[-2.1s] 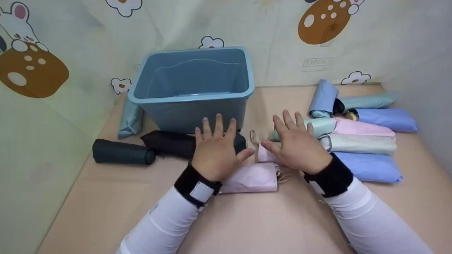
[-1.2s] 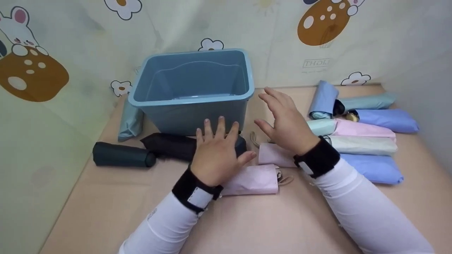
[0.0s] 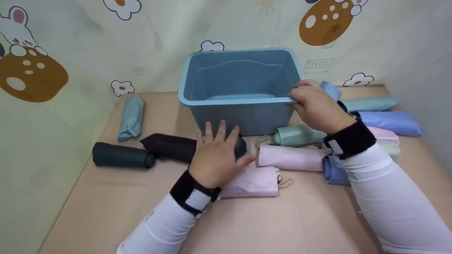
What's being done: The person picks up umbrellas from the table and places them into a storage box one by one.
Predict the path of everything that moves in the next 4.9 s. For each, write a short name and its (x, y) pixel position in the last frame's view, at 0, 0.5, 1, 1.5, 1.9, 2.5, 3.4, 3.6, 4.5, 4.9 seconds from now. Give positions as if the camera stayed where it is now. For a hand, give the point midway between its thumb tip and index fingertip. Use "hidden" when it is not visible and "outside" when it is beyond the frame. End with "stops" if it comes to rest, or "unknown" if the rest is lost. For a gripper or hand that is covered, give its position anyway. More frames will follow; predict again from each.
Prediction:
dark teal folded umbrella: (239, 146) (239, 146) (239, 146) (239, 146) (231, 150) (232, 151) (215, 93) (203, 69) (218, 69) (219, 74)
right hand: (289, 105) (282, 104) (283, 105) (284, 105) (282, 106) (278, 103) (290, 86) stops

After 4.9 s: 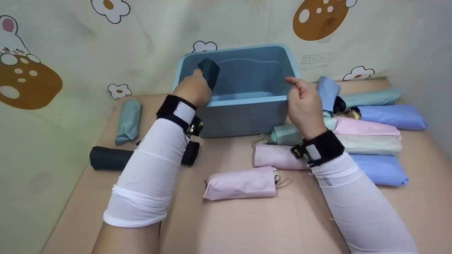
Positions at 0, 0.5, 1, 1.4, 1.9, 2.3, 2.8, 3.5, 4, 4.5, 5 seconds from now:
dark teal folded umbrella: (208, 76) (210, 80) (214, 87) (215, 97) (222, 97) (227, 95) stops
dark green folded umbrella: (114, 159) (114, 159) (114, 159) (114, 159) (114, 159) (114, 159) (114, 159) (114, 159) (114, 159) (129, 164) (132, 164)
left hand: (198, 80) (200, 81) (209, 92) (207, 96) (208, 96) (205, 98) (212, 89) (177, 92) (134, 132) (121, 146) (125, 151)
right hand: (287, 83) (288, 84) (287, 83) (287, 84) (286, 84) (287, 83) (286, 83) (296, 80) (293, 82) stops

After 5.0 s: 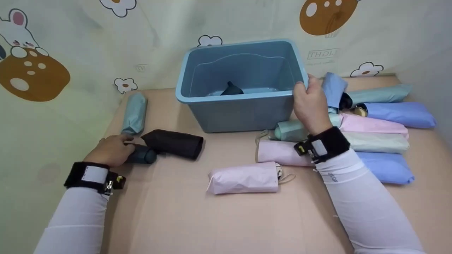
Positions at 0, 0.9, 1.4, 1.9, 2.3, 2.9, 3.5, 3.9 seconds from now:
dark green folded umbrella: (136, 154) (136, 153) (136, 154) (138, 151) (141, 143) (147, 125) (167, 102) (171, 64)
left hand: (131, 144) (128, 154) (128, 155) (131, 153) (135, 147) (139, 132) (144, 102) (151, 68)

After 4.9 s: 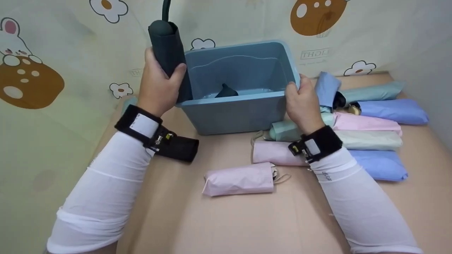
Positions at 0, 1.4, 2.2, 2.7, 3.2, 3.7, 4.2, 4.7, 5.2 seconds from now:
dark green folded umbrella: hidden (193, 59) (205, 66) (209, 70) (210, 74) (210, 75) (211, 83) (213, 91) (213, 90)

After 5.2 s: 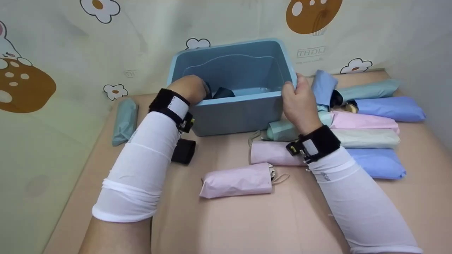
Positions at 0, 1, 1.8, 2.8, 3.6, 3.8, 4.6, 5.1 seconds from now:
dark green folded umbrella: (208, 90) (206, 90) (198, 93) stops
black folded umbrella: (183, 151) (183, 151) (183, 151) (183, 151) (183, 151) (183, 151) (167, 151) (168, 152)
left hand: (202, 97) (203, 90) (194, 81) (167, 94) (167, 120) (168, 127) (170, 148) (171, 150)

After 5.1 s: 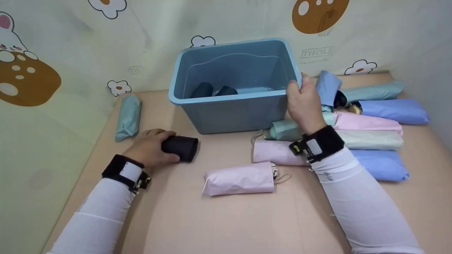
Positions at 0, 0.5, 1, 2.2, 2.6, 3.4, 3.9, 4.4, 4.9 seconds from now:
black folded umbrella: (174, 147) (175, 146) (174, 140) (166, 132) (166, 133) (166, 125) (157, 120) (159, 103) (165, 69)
left hand: (174, 147) (173, 148) (170, 145) (168, 125) (169, 124) (169, 114) (160, 107) (162, 88) (169, 56)

